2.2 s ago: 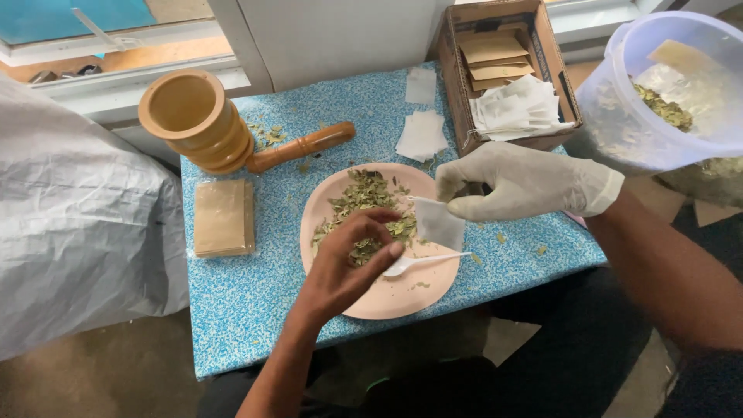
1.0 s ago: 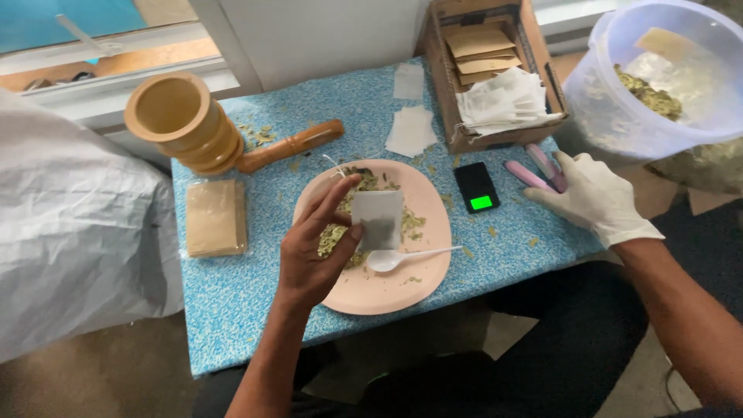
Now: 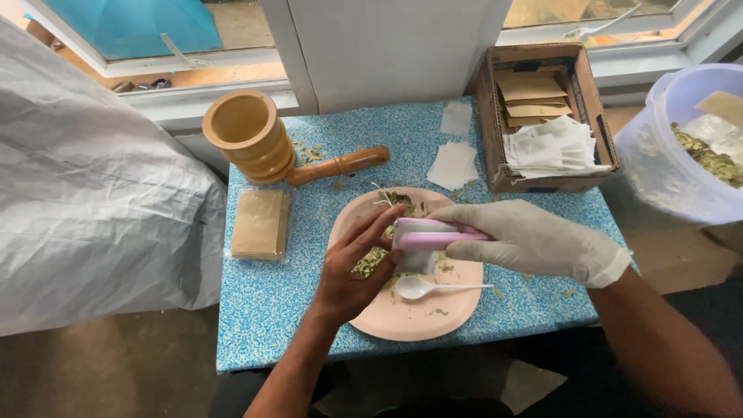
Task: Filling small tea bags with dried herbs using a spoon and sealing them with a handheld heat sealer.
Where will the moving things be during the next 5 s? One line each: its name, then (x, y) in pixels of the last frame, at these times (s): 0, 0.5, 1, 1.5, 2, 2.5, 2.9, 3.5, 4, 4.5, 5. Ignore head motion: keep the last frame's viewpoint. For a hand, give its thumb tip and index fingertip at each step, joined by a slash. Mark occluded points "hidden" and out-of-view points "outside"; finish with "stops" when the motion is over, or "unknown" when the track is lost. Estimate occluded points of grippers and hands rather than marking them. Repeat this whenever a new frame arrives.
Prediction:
white filter tea bag: (414, 257) (420, 250) (424, 252) (420, 256) hidden hidden hidden hidden (405, 241) (411, 246) (410, 247)
pink handheld heat sealer: (441, 236) (440, 219) (449, 221) (446, 233) (438, 236) (430, 232) (429, 231) (435, 218) (439, 215) (425, 218) (419, 219)
left hand: (400, 253)/(397, 209) (400, 242)/(398, 202) (401, 244)/(399, 206) (410, 264)/(393, 204) (410, 259)/(409, 226) (407, 249)/(408, 220) (407, 247)/(404, 220) (398, 245)/(364, 186) (410, 247)/(410, 235) (412, 246)/(413, 238) (413, 241)/(412, 246)
right hand: (442, 252)/(426, 215) (435, 239)/(416, 212) (436, 239)/(417, 215) (436, 254)/(419, 225) (434, 258)/(422, 230) (426, 252)/(422, 229) (424, 249)/(415, 222) (428, 239)/(414, 208) (430, 239)/(416, 210) (426, 239)/(412, 210) (422, 239)/(411, 210)

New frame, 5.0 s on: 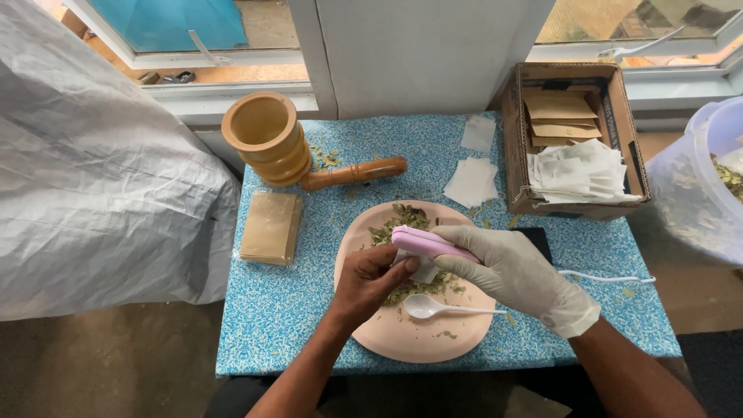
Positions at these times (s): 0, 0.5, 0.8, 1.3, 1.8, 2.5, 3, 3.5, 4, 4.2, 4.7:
left hand: (424, 262)/(423, 266) (418, 263)/(421, 251) (418, 262)/(421, 248) (421, 264)/(419, 245) (415, 260)/(415, 246) (420, 265)/(419, 249) stops

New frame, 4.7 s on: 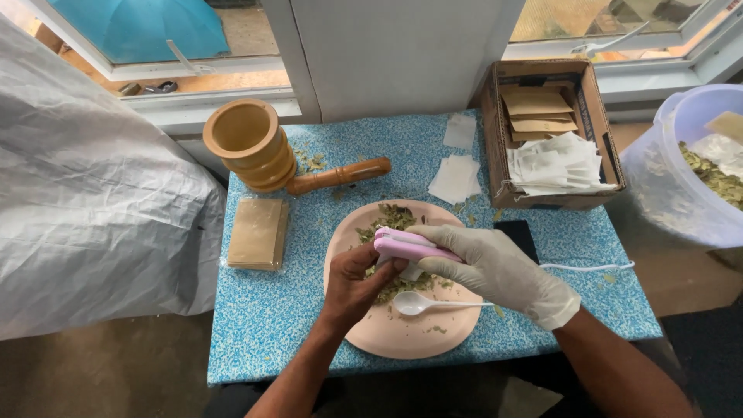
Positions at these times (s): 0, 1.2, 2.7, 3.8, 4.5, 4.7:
white filter tea bag: (409, 269) (384, 237) (405, 253) (548, 156) hidden hidden
pink handheld heat sealer: (417, 246) (574, 240) (552, 251) stops
left hand: (408, 264)/(408, 246) (384, 250)/(385, 231) (410, 263)/(407, 250) (360, 227)/(371, 222) (342, 220)/(360, 219) (343, 218)/(361, 219)
right hand: (414, 264)/(406, 223) (568, 253)/(588, 244) (408, 249)/(391, 210) (541, 153)/(540, 141) (443, 192)/(451, 181) (442, 187)/(450, 182)

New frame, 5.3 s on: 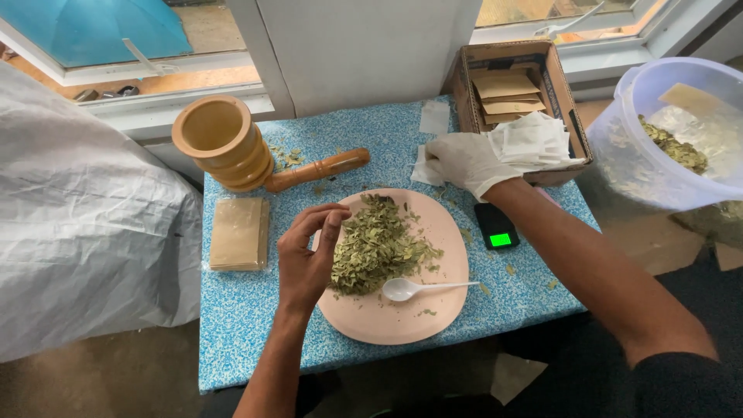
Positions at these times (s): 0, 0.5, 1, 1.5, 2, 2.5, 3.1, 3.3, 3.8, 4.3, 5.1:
white filter tea bag: hidden (429, 127) (390, 228) (384, 238) (385, 232) (376, 229) (379, 237) (381, 238) (392, 237) (377, 235) (350, 220)
left hand: (334, 212)/(349, 210) (339, 214)/(351, 213) (388, 249)/(367, 209) (384, 240)/(384, 235) (375, 230)/(383, 228) (370, 227)/(374, 228) (369, 229)/(376, 229) (367, 235)/(375, 198) (385, 245)/(381, 217) (392, 247)/(382, 206) (365, 230)/(354, 193)
right hand: (430, 165)/(439, 163) (441, 133)/(438, 114) (390, 231)/(397, 226) (392, 234)/(394, 242) (400, 224)/(397, 222) (396, 231)/(386, 216) (391, 246)/(387, 233) (401, 239)/(389, 231) (398, 250)/(390, 232) (392, 237)/(384, 229) (428, 284)/(430, 273)

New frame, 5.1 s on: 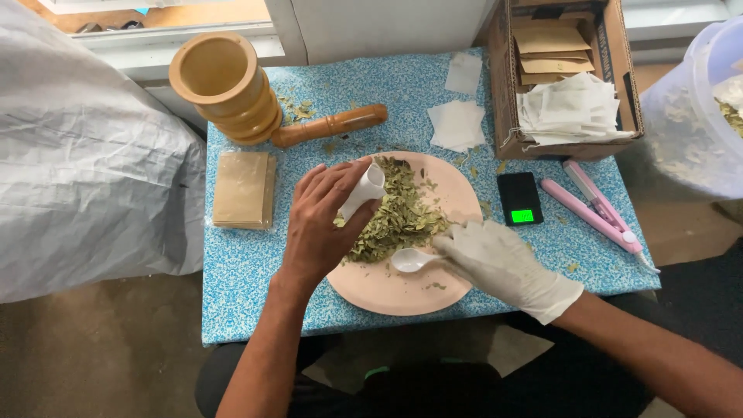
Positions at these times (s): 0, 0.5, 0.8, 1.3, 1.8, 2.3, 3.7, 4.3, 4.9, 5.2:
white filter tea bag: (363, 189) (364, 196) (361, 198) (367, 204) (381, 213) (391, 217) (360, 191) (370, 205) (386, 215) (392, 221)
white plastic spoon: (426, 259) (464, 168) (434, 186) (439, 189) (455, 181) (433, 193) (453, 239) (440, 202) (460, 184) (441, 192)
left hand: (379, 201)/(370, 160) (378, 208)/(373, 166) (373, 211)/(372, 167) (377, 222)/(379, 179) (391, 230)/(394, 183) (405, 237)/(403, 175) (376, 209)/(362, 153) (388, 222)/(382, 172) (400, 236)/(398, 181) (408, 236)/(402, 174)
right hand: (441, 260)/(444, 249) (488, 160)/(494, 165) (455, 168)/(453, 178) (457, 185)/(461, 181) (475, 173)/(475, 171) (454, 165)/(464, 172) (467, 231)/(479, 229) (459, 201)/(455, 196) (484, 177)/(478, 175) (463, 181)/(464, 178)

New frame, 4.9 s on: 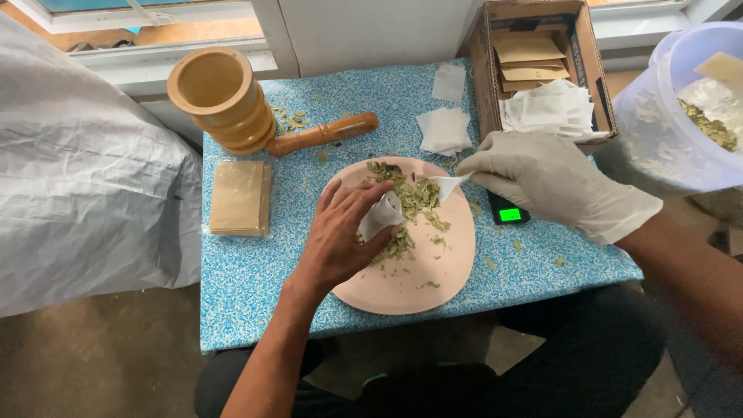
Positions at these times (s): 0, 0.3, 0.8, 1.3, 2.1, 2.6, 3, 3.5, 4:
white filter tea bag: (381, 215) (387, 221) (392, 220) (388, 216) (377, 200) (378, 194) (387, 199) (403, 192) (388, 189)
white plastic spoon: (450, 182) (433, 190) (408, 200) (395, 201) (409, 159) (423, 249) stops
left hand: (395, 235)/(392, 182) (403, 235)/(395, 175) (404, 234)/(394, 171) (401, 231)/(390, 170) (388, 219)/(363, 157) (388, 211)/(360, 152) (401, 214)/(373, 158) (388, 204)/(386, 191) (352, 181)/(357, 178)
right hand: (473, 175)/(467, 175) (453, 179)/(453, 177) (425, 167)/(423, 182) (423, 165)/(428, 175) (482, 121)/(455, 128) (441, 250)/(440, 243) (399, 225)/(404, 200) (419, 178)/(416, 167) (431, 165)/(422, 154)

